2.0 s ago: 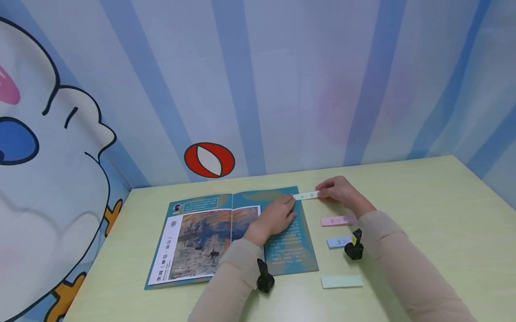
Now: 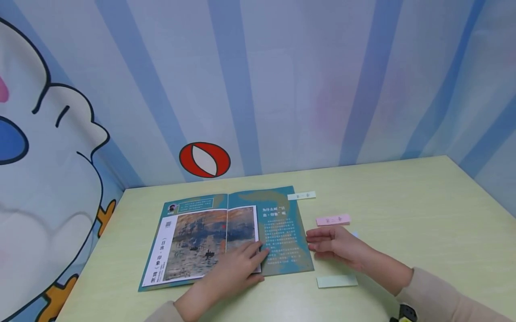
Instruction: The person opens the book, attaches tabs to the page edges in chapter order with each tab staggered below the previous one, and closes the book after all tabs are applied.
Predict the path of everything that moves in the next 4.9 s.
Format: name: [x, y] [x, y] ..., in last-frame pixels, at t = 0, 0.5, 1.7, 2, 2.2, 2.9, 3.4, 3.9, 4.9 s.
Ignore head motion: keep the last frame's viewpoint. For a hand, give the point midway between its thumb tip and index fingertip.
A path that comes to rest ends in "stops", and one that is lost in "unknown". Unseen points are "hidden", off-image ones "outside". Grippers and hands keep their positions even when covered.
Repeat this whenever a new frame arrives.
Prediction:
pale green sticky tab: [302, 196] [302, 196] [301, 192] [300, 189] [300, 187] [289, 180] [273, 174] [252, 173] [169, 181]
left hand: [267, 255] [266, 255] [267, 256] [268, 256] [273, 254] [288, 231] [280, 225] [259, 228] [187, 232]
right hand: [305, 233] [305, 232] [299, 226] [298, 225] [297, 223] [289, 220] [277, 219] [266, 223] [231, 236]

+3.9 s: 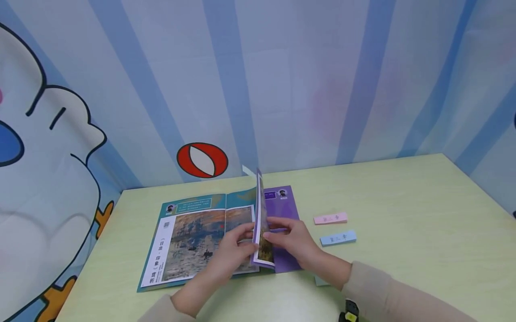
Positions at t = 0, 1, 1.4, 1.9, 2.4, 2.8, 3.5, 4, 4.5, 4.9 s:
pale green sticky tab: [250, 173] [167, 181] [156, 195] [158, 214] [154, 216] stops
left hand: [258, 227] [185, 232] [166, 239] [161, 251] [159, 251] [172, 237] [230, 218] [230, 216] [232, 203] [231, 202]
right hand: [264, 222] [229, 235] [223, 244] [220, 255] [221, 259] [221, 261] [222, 263] stops

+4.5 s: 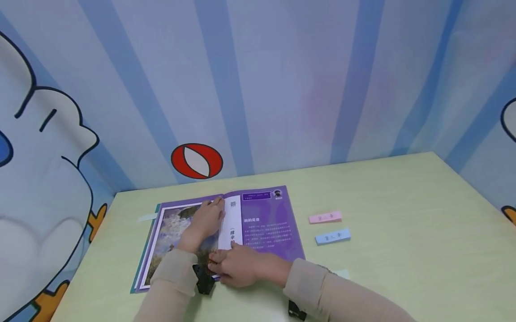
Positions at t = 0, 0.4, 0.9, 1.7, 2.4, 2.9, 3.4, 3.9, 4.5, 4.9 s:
left hand: [227, 203] [226, 203] [228, 203] [228, 202] [236, 199] [248, 203] [261, 207] [272, 212] [288, 210] [301, 210]
right hand: [217, 265] [218, 266] [221, 281] [220, 274] [238, 247] [265, 229] [294, 217] [317, 212] [328, 205] [323, 209]

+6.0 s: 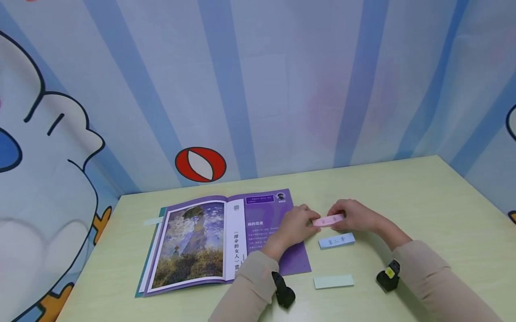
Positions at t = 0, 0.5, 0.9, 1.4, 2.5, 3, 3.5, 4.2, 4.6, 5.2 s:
pink sticky tab pad: [328, 221] [326, 219] [326, 217] [326, 221] [320, 245] [320, 248] [319, 247] [315, 246] stops
single pink sticky tab: [328, 220] [326, 219] [326, 216] [326, 220] [320, 244] [320, 247] [319, 246] [316, 245] stops
left hand: [315, 218] [314, 218] [314, 216] [313, 220] [307, 244] [307, 246] [305, 245] [303, 243] stops
right hand: [324, 217] [321, 216] [323, 214] [322, 218] [315, 242] [315, 245] [316, 244] [321, 233] stops

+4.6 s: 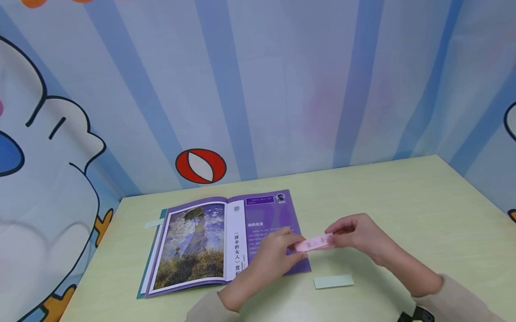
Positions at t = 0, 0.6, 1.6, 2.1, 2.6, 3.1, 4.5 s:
right hand: [321, 231] [320, 233] [318, 240] [317, 245] [315, 247] [315, 249] [327, 234]

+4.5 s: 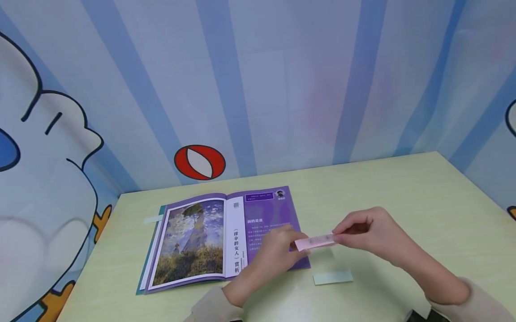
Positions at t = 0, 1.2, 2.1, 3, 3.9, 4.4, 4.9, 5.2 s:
pink sticky tab pad: [312, 245] [332, 263] stops
single pink sticky tab: [316, 241] [315, 225] [307, 208] stops
left hand: [305, 240] [318, 257] [286, 215] [292, 218] [293, 217] [294, 216] stops
right hand: [327, 231] [324, 216] [312, 199] [308, 200] stops

